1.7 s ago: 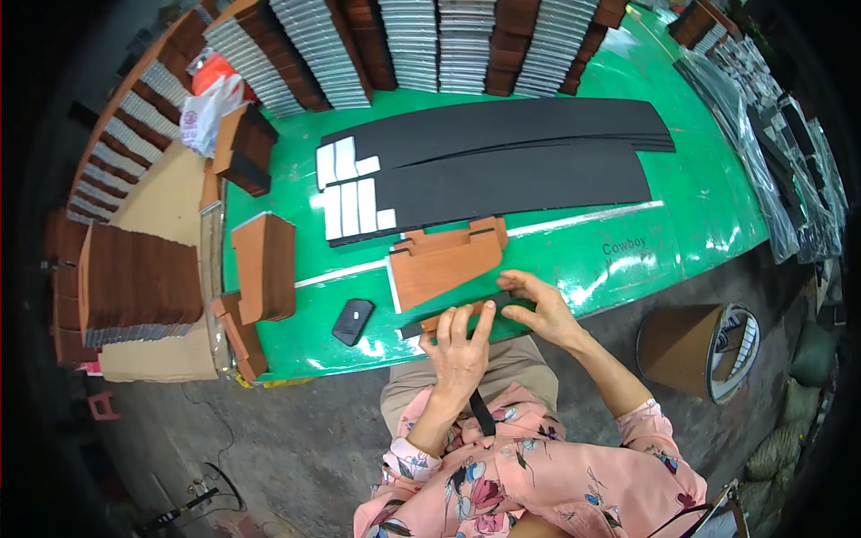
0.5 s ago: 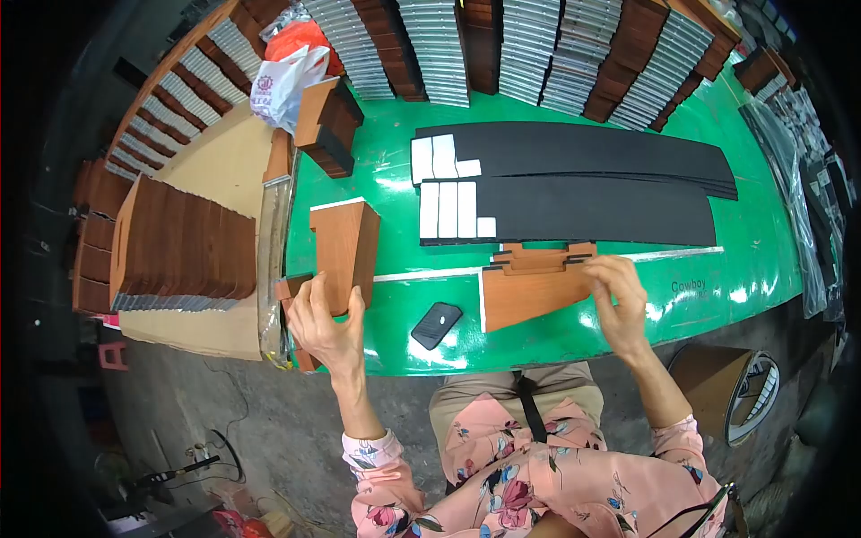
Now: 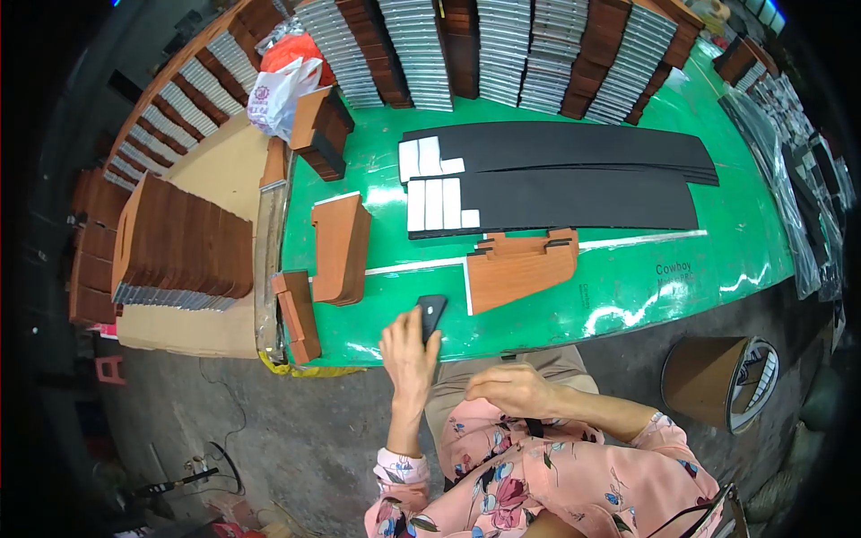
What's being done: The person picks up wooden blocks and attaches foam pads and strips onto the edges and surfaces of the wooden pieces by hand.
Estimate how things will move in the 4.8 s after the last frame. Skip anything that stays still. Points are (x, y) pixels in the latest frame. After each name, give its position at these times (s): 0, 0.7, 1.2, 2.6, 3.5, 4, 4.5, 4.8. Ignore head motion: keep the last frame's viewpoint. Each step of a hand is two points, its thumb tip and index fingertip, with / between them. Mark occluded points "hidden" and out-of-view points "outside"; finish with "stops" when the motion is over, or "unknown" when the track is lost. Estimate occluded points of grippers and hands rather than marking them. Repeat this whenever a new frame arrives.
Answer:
black phone: (430, 316) (610, 421) (604, 441) hidden hidden hidden hidden hidden
left hand: (435, 335)/(420, 312) (602, 421)/(616, 403) (587, 439)/(587, 434) (593, 418)/(597, 414) unknown
right hand: (485, 396)/(472, 396) (605, 411)/(601, 396) (595, 450)/(596, 432) (566, 417)/(564, 404) unknown

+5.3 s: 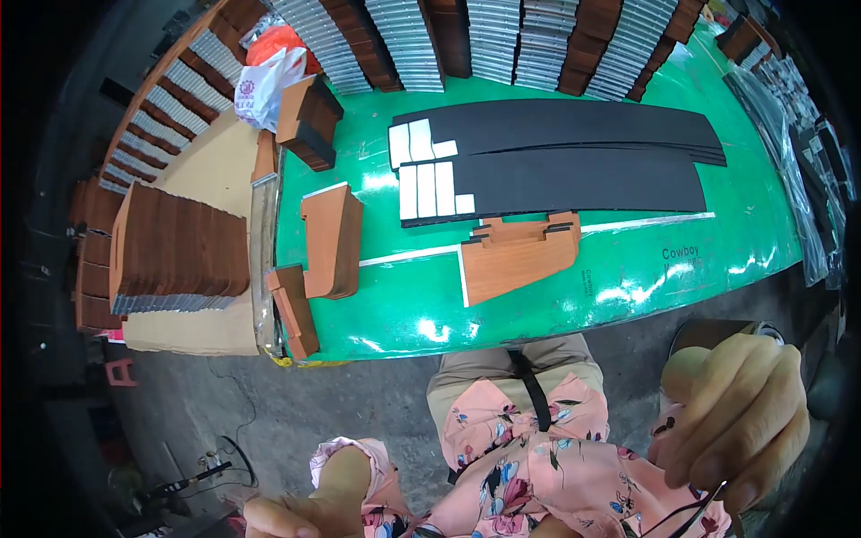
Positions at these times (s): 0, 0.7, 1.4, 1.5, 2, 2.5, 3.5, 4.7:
wooden side panel with silver edge: (324, 239) (323, 230) (462, 336) (484, 341) (539, 318) (540, 302) stops
left hand: outside (336, 257)/(299, 233) (479, 393)/(457, 369) (477, 399)/(449, 371) (498, 339)/(495, 320) (507, 324)/(498, 308) stops
right hand: (702, 499)/(718, 502) (554, 287)/(546, 263) (483, 345)/(471, 319) (502, 336)/(483, 325) (556, 285)/(546, 281) (468, 196)/(469, 183) stops

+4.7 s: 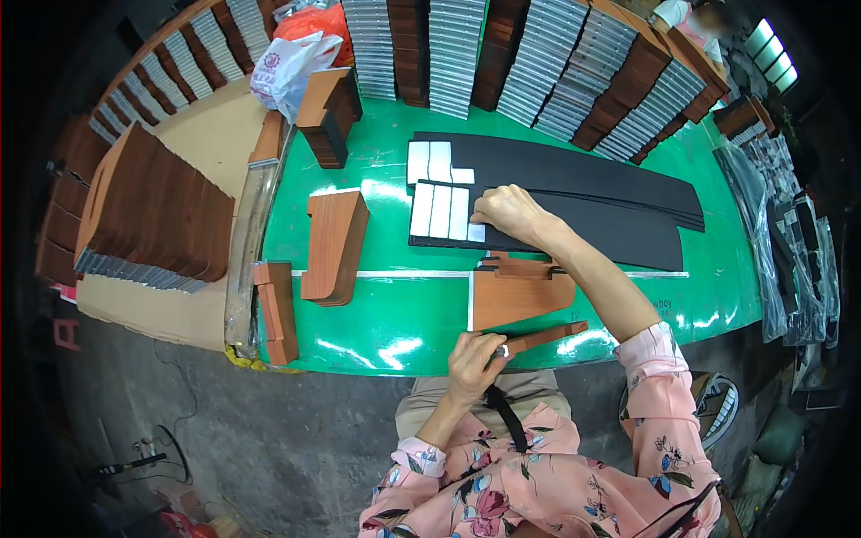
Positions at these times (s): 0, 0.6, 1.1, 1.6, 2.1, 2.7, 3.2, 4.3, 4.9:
small black foam pad: hidden (477, 208) (493, 200) (527, 349) (527, 358) (530, 383) (526, 387) (514, 350) (516, 348)
left hand: (508, 355)/(502, 338) (506, 354)/(502, 338) (508, 355)/(502, 338) (510, 354)/(503, 337) (524, 370)/(514, 342) (534, 398)/(523, 379) (533, 402)/(514, 378) (509, 359)/(503, 343) (509, 358)/(503, 343)
right hand: (479, 221)/(486, 216) (481, 212)/(482, 211) (494, 209)/(489, 204) (537, 346)/(530, 335) (536, 360)/(536, 340) (555, 376)/(547, 345) (537, 393)/(535, 376) (526, 358)/(522, 342) (529, 356)/(526, 341)

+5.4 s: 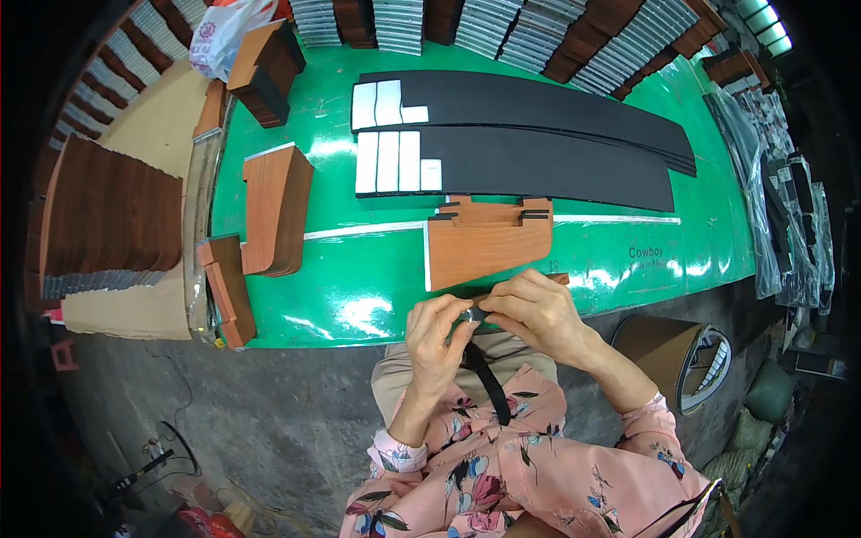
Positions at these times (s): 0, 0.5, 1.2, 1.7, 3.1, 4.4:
left hand: (474, 322)/(467, 304) (475, 322)/(466, 304) (475, 320)/(474, 307) (476, 317)/(475, 305) (478, 317)/(485, 310) (470, 315)/(464, 299)
right hand: (495, 322)/(489, 305) (497, 321)/(490, 300) (498, 317)/(495, 299) (498, 314)/(496, 298) (495, 201)/(497, 194) (463, 89)/(463, 99)

